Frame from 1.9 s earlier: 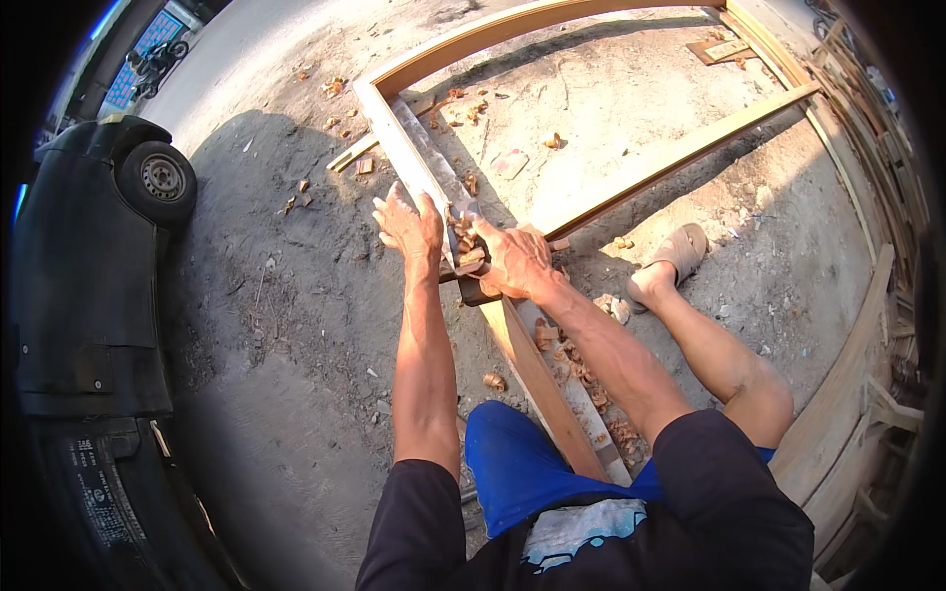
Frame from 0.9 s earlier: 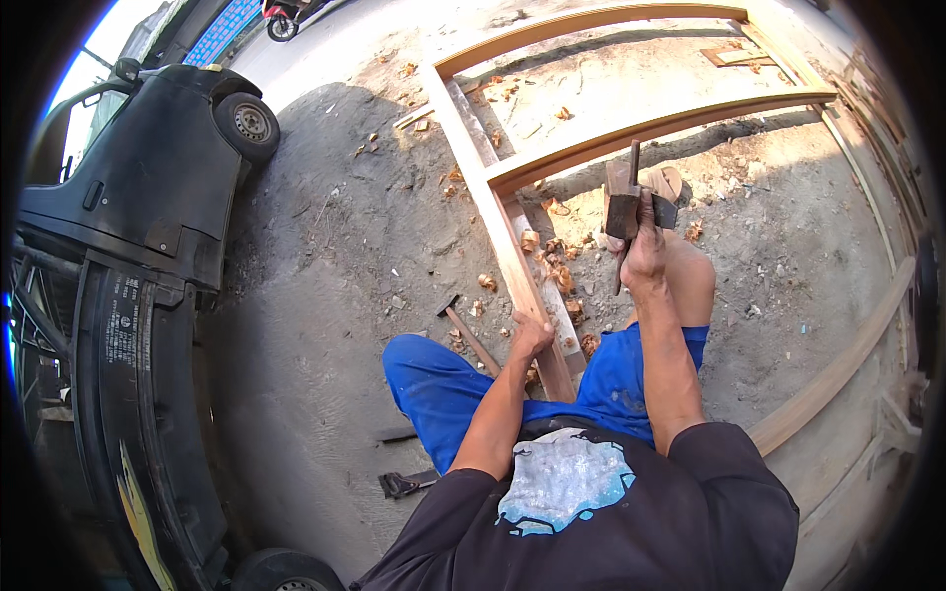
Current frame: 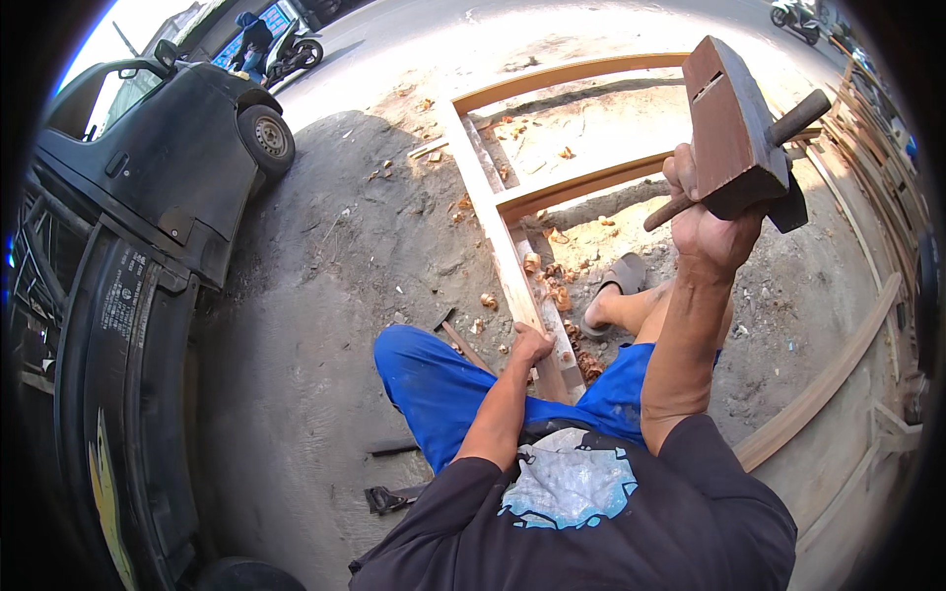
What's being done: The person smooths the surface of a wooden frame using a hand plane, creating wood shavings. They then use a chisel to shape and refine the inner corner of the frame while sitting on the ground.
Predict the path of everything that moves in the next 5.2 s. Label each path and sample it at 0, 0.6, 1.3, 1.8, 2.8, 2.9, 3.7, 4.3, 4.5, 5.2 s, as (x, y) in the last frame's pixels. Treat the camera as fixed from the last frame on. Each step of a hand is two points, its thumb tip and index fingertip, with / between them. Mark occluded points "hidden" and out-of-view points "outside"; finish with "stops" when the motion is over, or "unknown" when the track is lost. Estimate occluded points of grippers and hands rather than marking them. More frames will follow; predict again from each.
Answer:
wooden hand plane: (735, 130) (641, 68) (586, 151) (489, 225) (512, 205) (523, 185) (512, 204) (512, 179) (573, 167) (488, 229)
left hand: (551, 338)/(517, 332) (539, 308)/(515, 314) (498, 219)/(487, 230) (517, 203)/(524, 191) (536, 181)/(537, 177) (544, 163)/(543, 160) (535, 182)/(536, 178) (532, 152)/(532, 140) (521, 161)/(506, 132) (507, 204)/(504, 184)
right hand: (775, 168)/(731, 139) (679, 75)/(632, 77) (588, 151)/(603, 153) (495, 238)/(513, 203) (515, 222)/(532, 193) (521, 192)/(540, 167) (509, 216)/(532, 190) (511, 186)/(530, 170) (564, 164)/(588, 162) (498, 237)/(505, 216)

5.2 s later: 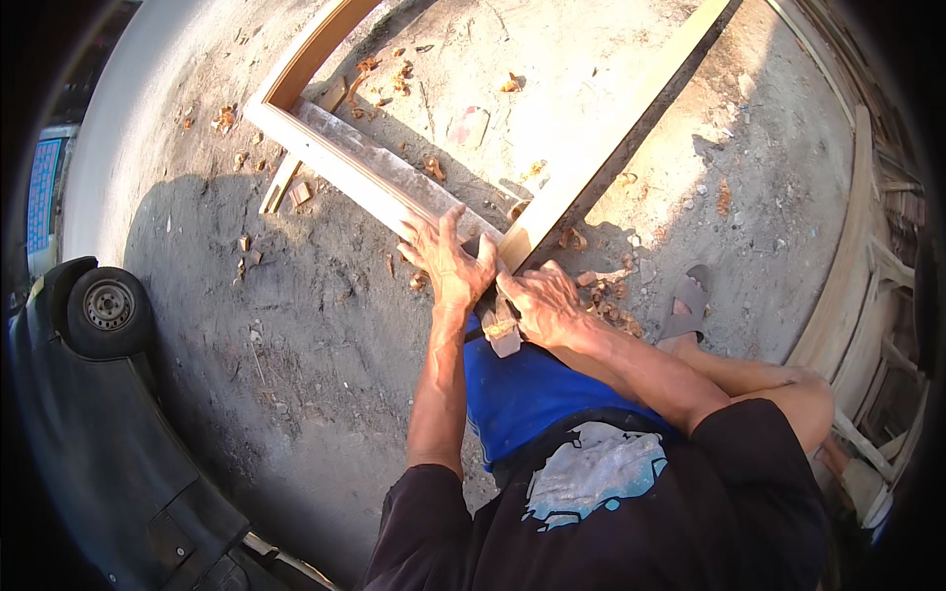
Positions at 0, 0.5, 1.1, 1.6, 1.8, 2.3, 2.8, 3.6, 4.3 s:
wooden hand plane: (495, 307) (509, 319) (489, 312) (486, 303) (464, 241) (575, 140) (750, 238) (771, 477) hidden
left hand: (487, 241)/(457, 206) (507, 252)/(495, 225) (486, 245)/(473, 224) (486, 236)/(471, 213) (466, 175)/(446, 142) (459, 122)/(412, 89) (486, 229)/(485, 222) (484, 200)/(477, 184) (499, 198)/(507, 181)
right hand: (518, 312)/(503, 269) (518, 329)/(516, 275) (506, 323)/(500, 271) (497, 320)/(494, 263) (491, 271)/(478, 212) (570, 168)/(609, 102) (784, 257)/(743, 251) (777, 485)/(761, 481) (659, 466)/(657, 465)

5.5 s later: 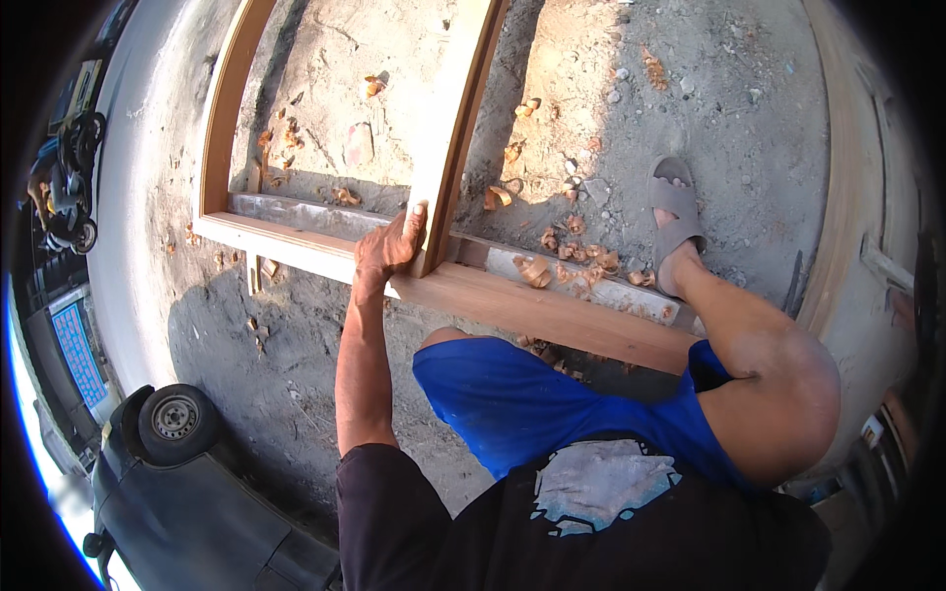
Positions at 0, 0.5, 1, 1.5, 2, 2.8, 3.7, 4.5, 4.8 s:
dark-handled chisel: hidden hidden hidden hidden (570, 440) (570, 440) (566, 433) (439, 475) (422, 278)
left hand: (418, 206)/(411, 225) (406, 210)/(390, 213) (379, 222)/(348, 215) (409, 280)/(377, 296) (481, 242)/(440, 266) (534, 376)/(529, 374) (589, 432)/(575, 437) (469, 478)/(456, 485) (474, 327)/(433, 327)
right hand: (737, 351)/(734, 347) (730, 125)/(722, 113) (429, 91)/(415, 70) (429, 91)/(426, 82) (426, 95)/(423, 81) (409, 230)/(413, 209) (403, 211)/(402, 185) (412, 253)/(399, 226) (398, 303)/(426, 318)

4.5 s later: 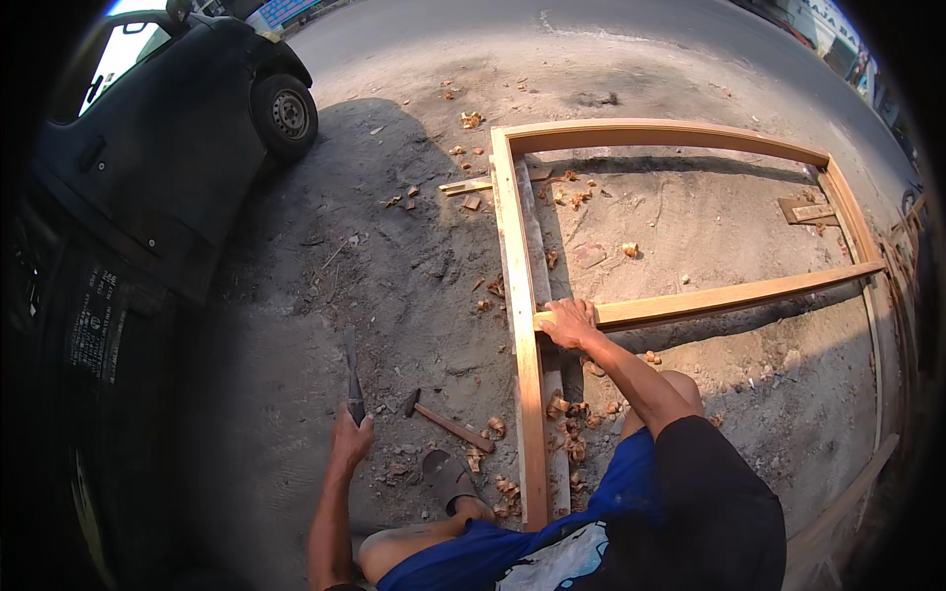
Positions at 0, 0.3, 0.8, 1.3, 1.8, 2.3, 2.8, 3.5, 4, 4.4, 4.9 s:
dark-handled chisel: (355, 392) (547, 335) (626, 287) (611, 313) (610, 421) (546, 452) (548, 431) (550, 405) (543, 384) (538, 396) (545, 386)
left hand: (370, 417)/(352, 409) (538, 376)/(523, 351) (530, 390)/(502, 381) (532, 395)/(508, 388) (531, 378)/(517, 379) (499, 358)/(504, 359) (510, 371)/(512, 372) (520, 375)/(521, 380) (522, 374)/(524, 378) (520, 374)/(514, 371) (519, 377)/(517, 373)
right hand: (541, 322)/(551, 307) (530, 324)/(524, 345) (620, 295)/(616, 299) (618, 343)/(620, 313) (600, 467)/(615, 436) (544, 482)/(557, 455) (546, 460)/(556, 440) (548, 431)/(561, 410) (539, 410)/(554, 394) (537, 416)/(551, 396) (543, 415)/(558, 391)

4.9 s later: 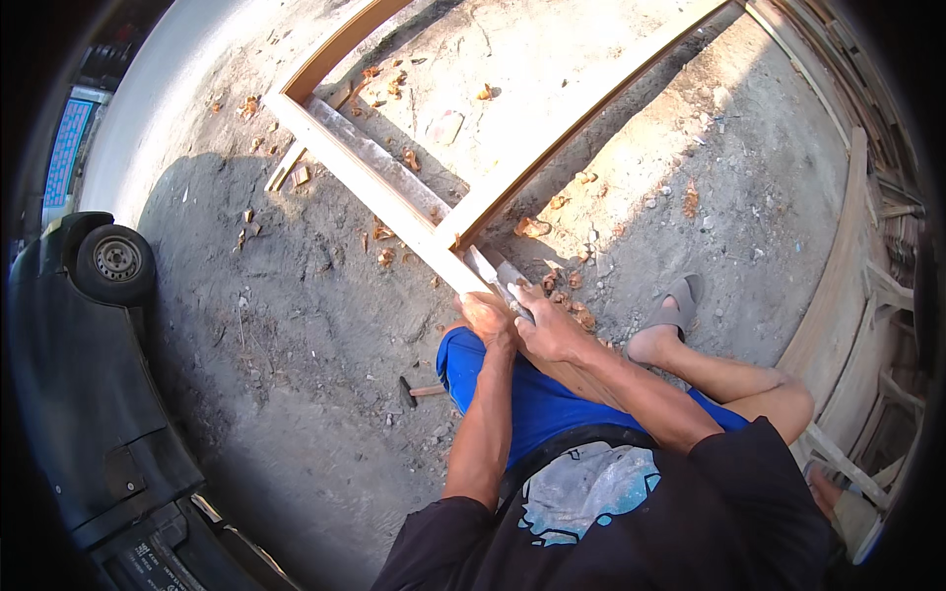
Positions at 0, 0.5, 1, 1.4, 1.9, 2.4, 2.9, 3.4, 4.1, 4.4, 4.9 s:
dark-handled chisel: (501, 288) (501, 294) (588, 248) (593, 269) (529, 322) (493, 296) (506, 299) (501, 299) (502, 298) (507, 296) (496, 287)
left hand: (471, 292)/(466, 288) (462, 292)/(471, 284) (486, 274)/(462, 262) (485, 258)/(448, 253) (419, 262)/(435, 255) (423, 267)/(435, 261) (419, 272)/(434, 266) (422, 261)/(442, 252) (425, 260)/(443, 252) (429, 255)/(448, 249) (418, 256)/(437, 243)
right hand: (522, 319)/(518, 282) (520, 324)/(522, 290) (590, 295)/(585, 256) (607, 322)/(601, 278) (543, 349)/(539, 313) (507, 326)/(509, 294) (515, 338)/(513, 302) (519, 336)/(517, 303) (518, 331)/(520, 297) (517, 325)/(519, 290) (512, 321)/(513, 282)

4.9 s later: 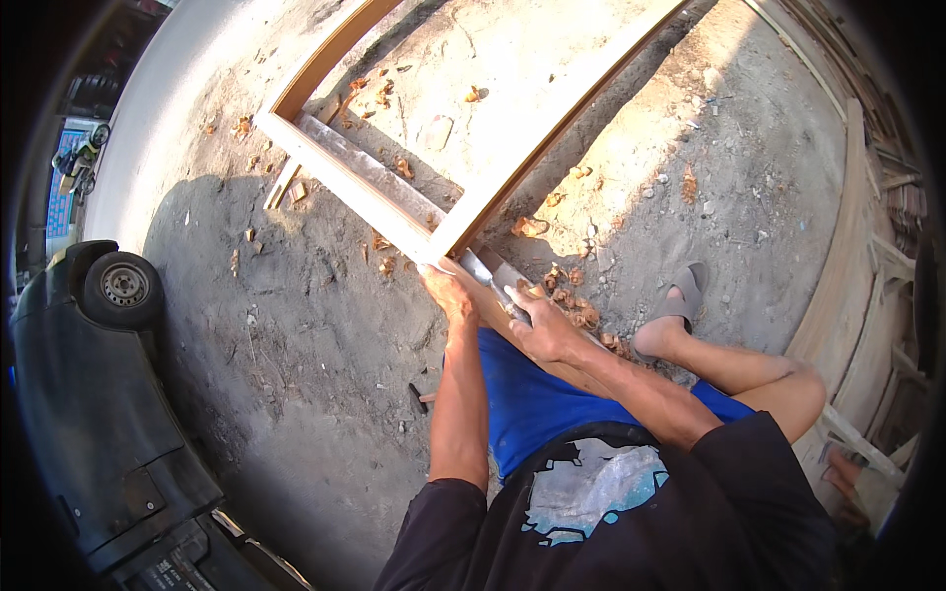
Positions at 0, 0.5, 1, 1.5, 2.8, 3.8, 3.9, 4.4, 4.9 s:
dark-handled chisel: (497, 291) (490, 289) (568, 261) (570, 267) (439, 242) (469, 251) (543, 267) (505, 302) (500, 288)
left hand: (418, 265)/(436, 250) (416, 265)/(432, 251) (474, 273)/(436, 261) (493, 274)/(455, 267) (461, 211)/(455, 224) (484, 215)/(464, 220) (565, 249)/(534, 238) (541, 308)/(526, 296) (527, 280)/(516, 285)
right hand: (514, 324)/(513, 285) (508, 321)/(506, 286) (580, 301)/(579, 267) (592, 310)/(588, 270) (498, 287)/(502, 276) (480, 270)/(475, 248) (509, 275)/(507, 258) (482, 292)/(476, 274) (476, 284)/(473, 268)

